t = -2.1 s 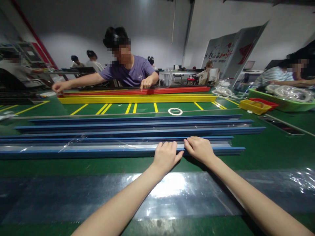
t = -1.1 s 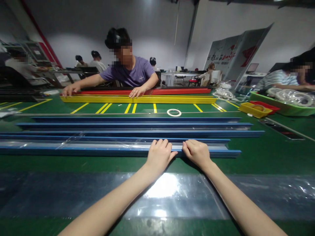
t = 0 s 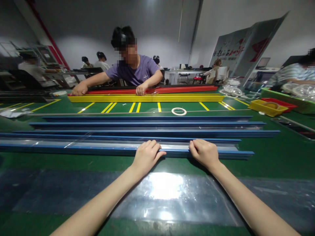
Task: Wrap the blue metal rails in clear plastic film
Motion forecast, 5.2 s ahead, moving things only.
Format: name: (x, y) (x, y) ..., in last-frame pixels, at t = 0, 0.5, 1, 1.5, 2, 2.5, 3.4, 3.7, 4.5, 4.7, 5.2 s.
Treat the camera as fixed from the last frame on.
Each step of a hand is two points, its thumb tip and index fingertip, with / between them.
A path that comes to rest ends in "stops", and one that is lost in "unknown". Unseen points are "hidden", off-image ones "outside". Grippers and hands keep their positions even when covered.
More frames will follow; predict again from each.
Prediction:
right hand: (191, 142)/(195, 151) (192, 142)/(195, 150) (202, 142)/(204, 149) (204, 142)/(208, 151) (203, 142)/(207, 151) (203, 142)/(207, 151) (203, 142)/(207, 151) (201, 143)/(207, 151) (176, 143)/(182, 148) (175, 140)/(181, 148) (173, 140)/(177, 148)

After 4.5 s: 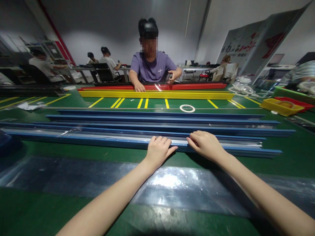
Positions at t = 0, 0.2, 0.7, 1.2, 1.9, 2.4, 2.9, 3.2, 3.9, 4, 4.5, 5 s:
blue metal channel rail lined with clear film: (129, 140) (130, 140) (131, 140) (132, 141) (133, 140) (139, 140) (148, 141) stops
right hand: (188, 138)/(193, 144) (186, 135)/(191, 143) (184, 135)/(188, 143) (181, 133)/(185, 141) (181, 134)/(185, 142) (190, 135)/(194, 143) (216, 136)/(223, 146) stops

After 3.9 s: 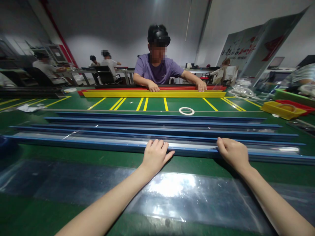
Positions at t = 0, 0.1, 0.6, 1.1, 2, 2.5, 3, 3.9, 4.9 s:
blue metal channel rail lined with clear film: (146, 144) (146, 144) (146, 144) (146, 144) (146, 145) (145, 144) (145, 144) (153, 145) (162, 146)
right hand: (218, 140)/(222, 150) (217, 140)/(222, 150) (217, 140)/(222, 151) (217, 140)/(222, 151) (217, 140)/(222, 151) (216, 140)/(221, 151) (189, 138)/(193, 146) (186, 140)/(189, 145) (217, 142)/(219, 151)

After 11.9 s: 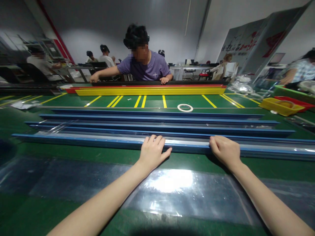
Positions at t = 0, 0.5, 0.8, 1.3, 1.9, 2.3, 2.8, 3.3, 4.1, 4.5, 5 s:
blue metal channel rail lined with clear film: (159, 142) (159, 142) (158, 142) (159, 142) (160, 142) (168, 144) (185, 146) stops
left hand: (171, 148)/(165, 144) (171, 148)/(165, 143) (170, 148)/(163, 146) (171, 148)/(164, 146) (170, 148)/(164, 145) (171, 150)/(171, 146) (173, 150)/(166, 146) (173, 150)/(164, 149) stops
right hand: (211, 138)/(214, 147) (211, 139)/(214, 148) (209, 138)/(213, 148) (178, 135)/(182, 142) (175, 138)/(179, 143) (184, 139)/(187, 144) (216, 141)/(219, 148) (215, 141)/(219, 149) (215, 141)/(218, 149) (206, 139)/(212, 148) (176, 138)/(180, 145)

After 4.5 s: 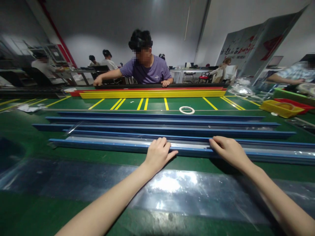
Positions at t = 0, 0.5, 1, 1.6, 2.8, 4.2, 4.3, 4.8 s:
blue metal channel rail lined with clear film: (188, 147) (189, 147) (190, 147) (195, 148) (207, 147) stops
left hand: (177, 152)/(169, 149) (178, 152)/(168, 149) (178, 152)/(168, 149) (177, 153)/(169, 146) (176, 152)/(168, 148) (176, 151)/(172, 144) (176, 151)/(172, 144) (176, 151)/(169, 147)
right hand: (209, 140)/(215, 149) (179, 139)/(183, 146) (178, 142)/(184, 146) (183, 141)/(188, 145) (214, 141)/(219, 150) stops

